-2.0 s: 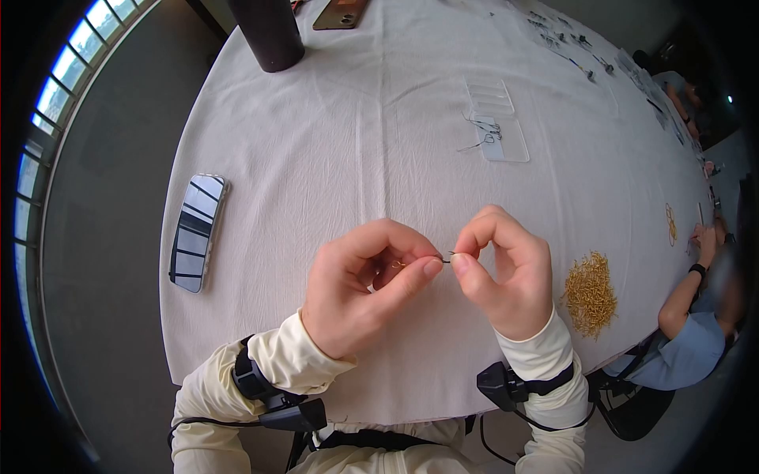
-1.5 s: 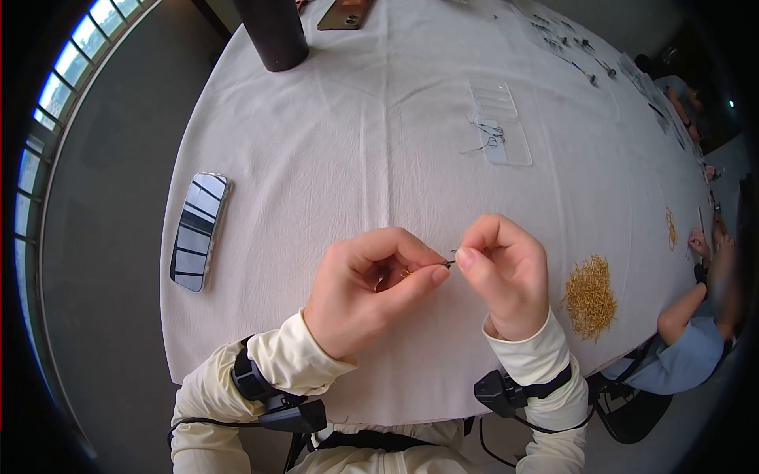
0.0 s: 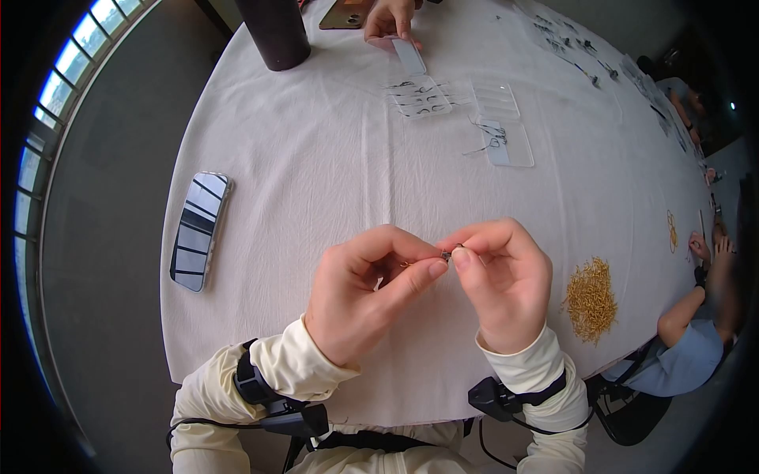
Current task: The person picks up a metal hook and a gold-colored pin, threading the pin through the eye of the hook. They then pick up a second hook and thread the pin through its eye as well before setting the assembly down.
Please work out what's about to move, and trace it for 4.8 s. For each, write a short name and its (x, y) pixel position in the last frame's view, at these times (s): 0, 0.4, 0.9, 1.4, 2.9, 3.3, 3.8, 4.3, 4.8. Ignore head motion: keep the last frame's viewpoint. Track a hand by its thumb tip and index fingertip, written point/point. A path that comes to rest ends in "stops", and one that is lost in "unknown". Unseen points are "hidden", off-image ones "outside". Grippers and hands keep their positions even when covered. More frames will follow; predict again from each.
gold-colored pin: (404, 263) hidden hidden hidden (381, 246) (387, 247) stops
pair of dark metal hooks: (447, 255) (452, 250) (441, 247) (441, 247) (423, 244) (426, 257) (426, 255) (431, 257) (448, 256)
left hand: (434, 270)/(434, 265) (435, 260)/(439, 259) (428, 250)/(429, 251) (421, 260)/(418, 255) (408, 256)/(404, 252) (414, 254)/(411, 257) (412, 249)/(412, 257) (412, 250)/(413, 258) (414, 252)/(419, 259)
right hand: (457, 255)/(463, 251) (459, 252)/(472, 249) (458, 259)/(461, 246) (458, 262)/(460, 252) (463, 285)/(440, 255) (467, 253)/(455, 237) (435, 272)/(420, 250) (453, 263)/(444, 253) (472, 258)/(465, 252)

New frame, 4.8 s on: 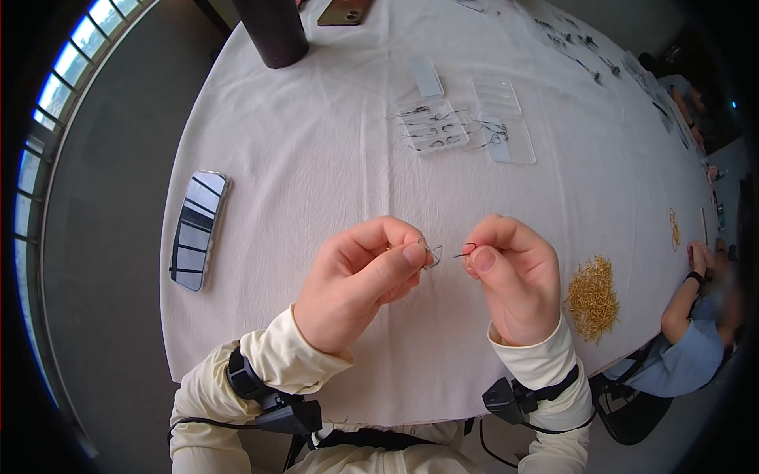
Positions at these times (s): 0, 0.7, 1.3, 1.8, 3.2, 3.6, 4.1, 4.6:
gold-colored pin: (390, 246) (402, 258) (412, 267) (414, 267) (415, 252) (422, 254) (417, 252) (418, 248)
pair of dark metal hooks: (451, 252) (442, 260) (453, 273) (451, 267) (433, 267) (442, 272) (449, 279) (452, 269)
left hand: (415, 249)/(421, 255) (420, 254)/(429, 263) (442, 278)/(442, 279) (440, 275)/(443, 272) (407, 244)/(416, 262) (411, 246)/(427, 264) (406, 242)/(422, 262) (407, 239)/(419, 254)
right hand: (475, 255)/(468, 248) (469, 249)/(461, 240) (471, 276)/(472, 259) (467, 274)/(470, 267) (446, 273)/(442, 248) (456, 277)/(462, 269) (463, 283)/(464, 275) (464, 275)/(462, 274)

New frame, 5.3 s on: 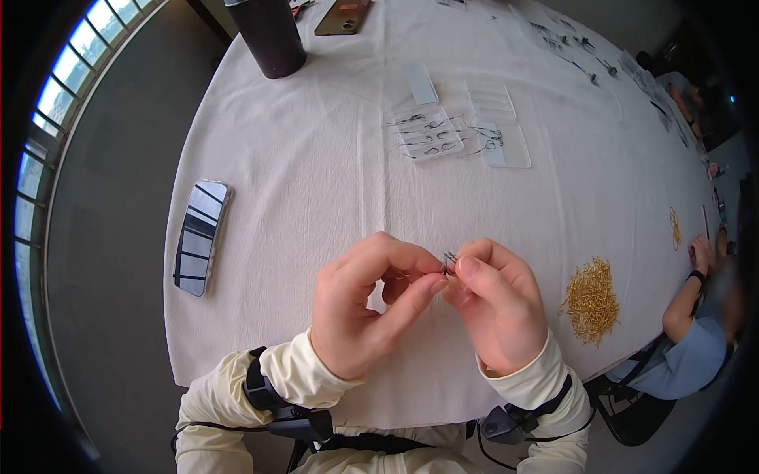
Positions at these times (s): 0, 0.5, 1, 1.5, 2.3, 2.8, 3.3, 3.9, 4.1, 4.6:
gold-colored pin: (402, 276) (398, 277) (387, 259) (423, 259) (420, 278) (418, 278) (421, 277) (389, 268) (392, 272) (393, 273)
pair of dark metal hooks: (448, 263) (442, 263) (430, 256) (426, 257) (432, 266) (431, 271) (429, 266) (443, 262) (438, 266) (439, 271)
left hand: (429, 283)/(425, 272) (429, 283)/(422, 274) (419, 266)/(417, 263) (412, 251)/(418, 259) (411, 272)/(420, 284) (408, 270)/(417, 285) (409, 270)/(424, 284) (420, 268)/(422, 272) (423, 276)/(425, 274) (425, 280)/(430, 283)
right hand: (466, 259)/(452, 268) (448, 272)/(453, 272) (452, 273)/(455, 249) (441, 269)/(451, 259) (450, 281)/(452, 263) (452, 291)/(449, 271) (442, 285)/(445, 270) (458, 271)/(467, 263) (454, 276)/(457, 265) (464, 288)/(457, 272)

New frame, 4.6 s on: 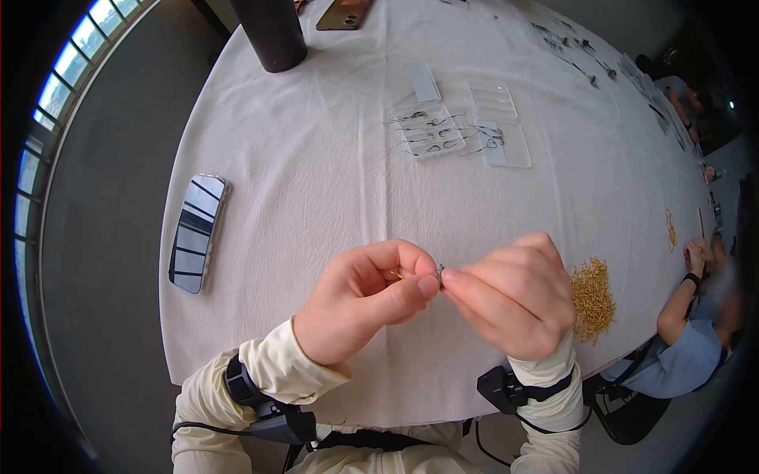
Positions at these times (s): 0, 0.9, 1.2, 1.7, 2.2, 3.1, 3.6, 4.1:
pair of dark metal hooks: (441, 271) (453, 261) (441, 267) (447, 268) (447, 266) (449, 254) (448, 262) (442, 264)
left hand: (428, 280)/(433, 284) (419, 258)/(419, 268) (423, 263)/(422, 270) (428, 270)/(435, 274) (430, 275)/(432, 268) (424, 268)/(428, 262) stops
right hand: (466, 288)/(460, 273) (465, 263)/(459, 259) (449, 270)/(444, 265) (454, 268)/(461, 264) (451, 268)/(462, 262) (451, 261)/(454, 253) (449, 271)/(465, 264) (451, 277)/(455, 267)

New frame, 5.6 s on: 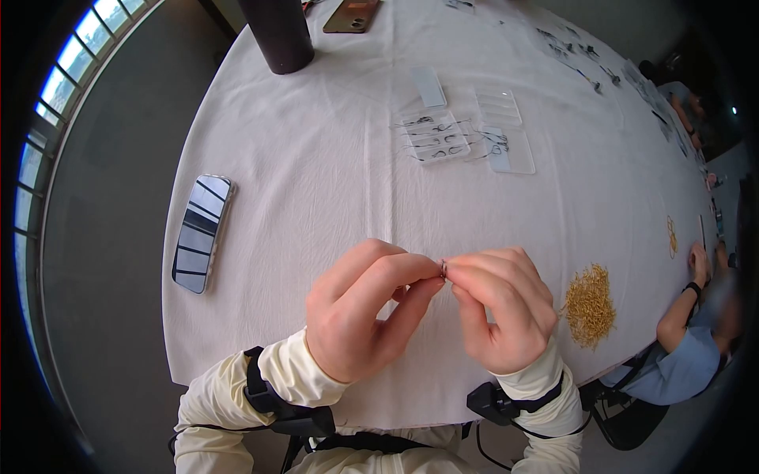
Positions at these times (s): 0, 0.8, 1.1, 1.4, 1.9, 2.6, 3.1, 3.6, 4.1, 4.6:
gold-colored pin: hidden (403, 273) (413, 278) (409, 269) (400, 254) (433, 272) (441, 264) (445, 292) (414, 286) (406, 283)
pair of dark metal hooks: (444, 270) (439, 283) (447, 288) (453, 280) (435, 268) (447, 277) (465, 272) (463, 294) (455, 295) (449, 290)
left hand: (424, 280)/(427, 269) (415, 279)/(415, 276) (433, 290)/(431, 283) (438, 280)/(434, 279) (424, 256)/(426, 262) (428, 255)/(432, 262) (429, 247)/(434, 254) (440, 292)/(449, 287) (441, 304)/(438, 299) (437, 300)/(432, 293)
right hand: (455, 282)/(456, 264) (466, 272)/(465, 258) (458, 281)/(458, 273) (463, 275)/(469, 276) (466, 275)/(469, 277) (455, 286)/(460, 280) (475, 276)/(478, 271) (473, 296)/(475, 287) (465, 299)/(470, 291) (460, 296)/(466, 289)

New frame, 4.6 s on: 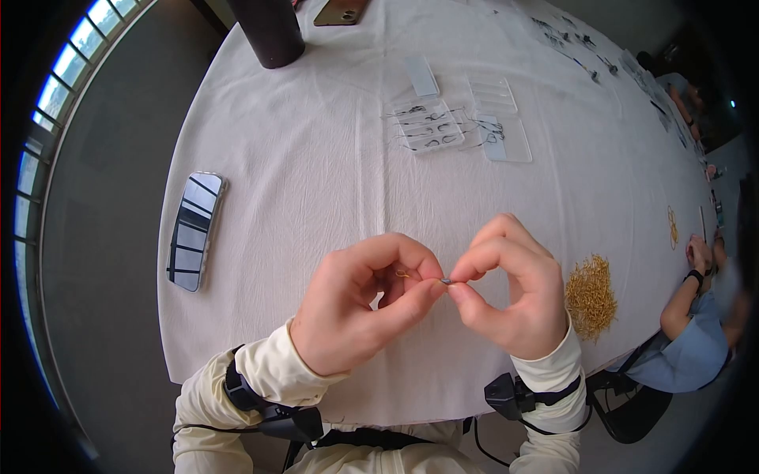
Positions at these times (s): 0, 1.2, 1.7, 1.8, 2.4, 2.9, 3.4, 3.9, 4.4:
gold-colored pin: (403, 274) (412, 273) (436, 268) (435, 267) (435, 265) (432, 269) (438, 275) (434, 281) (429, 282)
pair of dark metal hooks: (447, 281) (453, 279) (469, 269) (474, 267) (486, 267) (437, 267) (434, 280) (437, 298) (438, 296)
left hand: (435, 291)/(430, 284) (438, 290)/(431, 283) (433, 265)/(431, 266) (428, 262)/(430, 265) (417, 259)/(416, 250) (401, 258)/(408, 242) (400, 270)/(408, 252) (413, 274)/(404, 240) (414, 270)/(403, 247)
right hand: (459, 287)/(465, 279) (465, 280)/(468, 276) (483, 275)/(487, 270) (486, 273)/(492, 266) (500, 273)/(509, 271) (453, 275)/(451, 269) (450, 282)/(441, 268) (440, 308)/(442, 299) (440, 308)/(438, 299)

